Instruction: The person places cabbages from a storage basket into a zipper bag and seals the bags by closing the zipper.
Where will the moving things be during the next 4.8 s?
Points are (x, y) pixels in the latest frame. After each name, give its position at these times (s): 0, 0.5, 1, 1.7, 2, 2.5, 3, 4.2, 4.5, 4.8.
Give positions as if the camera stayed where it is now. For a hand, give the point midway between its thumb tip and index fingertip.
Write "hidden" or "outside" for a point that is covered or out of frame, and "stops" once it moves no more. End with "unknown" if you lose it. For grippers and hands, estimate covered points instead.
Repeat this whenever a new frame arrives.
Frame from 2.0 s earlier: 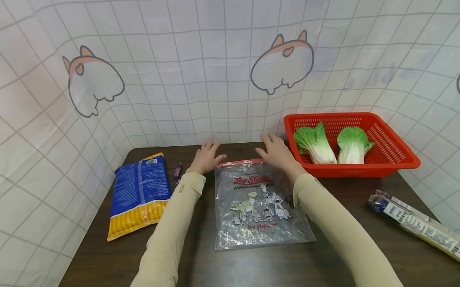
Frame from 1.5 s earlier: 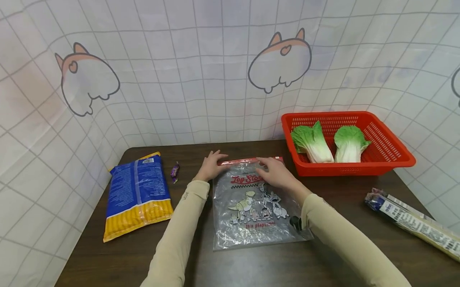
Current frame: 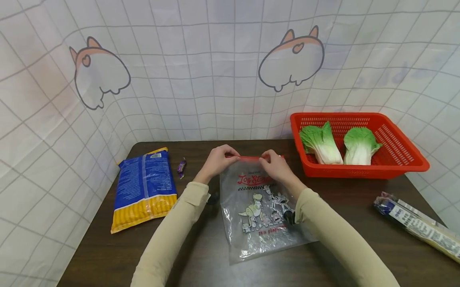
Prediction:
clear printed zipper bag with red zip: (262, 205) (263, 200) (267, 199) (248, 168) (242, 148) (245, 169) (243, 157) (240, 161) stops
left hand: (238, 158) (244, 161) (249, 157) (237, 134) (248, 119) (250, 157) (237, 137) (236, 152) stops
right hand: (259, 157) (259, 151) (253, 151) (256, 144) (249, 135) (271, 156) (268, 150) (269, 151) (284, 138) (301, 128)

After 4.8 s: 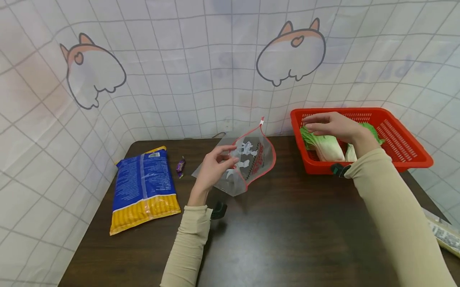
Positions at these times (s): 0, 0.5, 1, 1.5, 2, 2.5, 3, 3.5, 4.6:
right hand: (302, 126) (326, 115) (327, 125) (322, 133) (323, 137) (320, 143) (320, 144) (320, 143) (325, 136)

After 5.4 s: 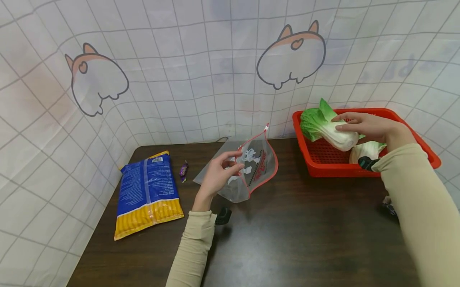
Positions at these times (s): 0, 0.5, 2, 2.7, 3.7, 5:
napa cabbage with a pointed leaf: (328, 128) (324, 117) (295, 125) (285, 141) (278, 158) (277, 165)
right hand: (331, 126) (326, 118) (307, 133) (300, 147) (292, 160) (289, 168)

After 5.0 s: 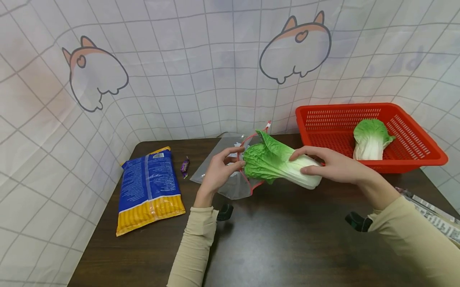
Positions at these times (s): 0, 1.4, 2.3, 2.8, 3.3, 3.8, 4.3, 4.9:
napa cabbage with a pointed leaf: (280, 162) (279, 171) (275, 162) (271, 163) (269, 159) (270, 161) (266, 151) (264, 154)
right hand: (292, 165) (280, 170) (277, 156) (275, 164) (277, 158) (278, 159) (279, 151) (276, 155)

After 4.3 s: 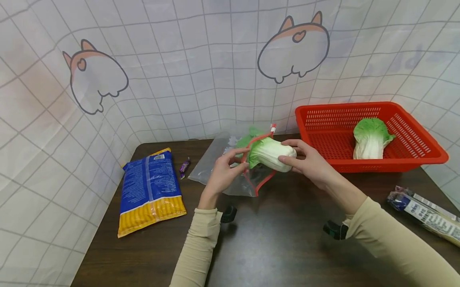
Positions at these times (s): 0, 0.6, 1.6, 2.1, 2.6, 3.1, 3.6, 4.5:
clear printed zipper bag with red zip: (232, 161) (231, 161) (228, 162) (232, 160) (232, 161) (229, 160) (229, 160) (223, 165)
napa cabbage with a pointed leaf: (265, 151) (264, 155) (259, 154) (259, 151) (256, 151) (252, 149) (251, 150) (246, 157)
right hand: (279, 151) (276, 155) (272, 152) (270, 150) (268, 153) (265, 152) (264, 152) (261, 158)

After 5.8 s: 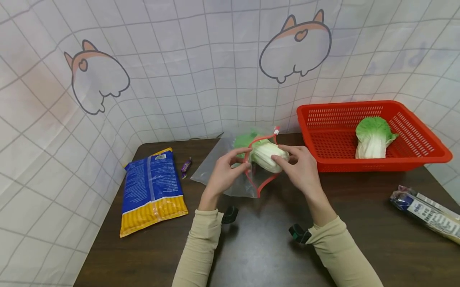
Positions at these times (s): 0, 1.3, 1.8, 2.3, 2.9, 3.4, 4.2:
napa cabbage with a pointed leaf: (260, 151) (258, 151) (257, 151) (253, 151) (247, 152) (248, 151) (248, 163)
right hand: (273, 151) (270, 155) (270, 155) (267, 156) (262, 160) stops

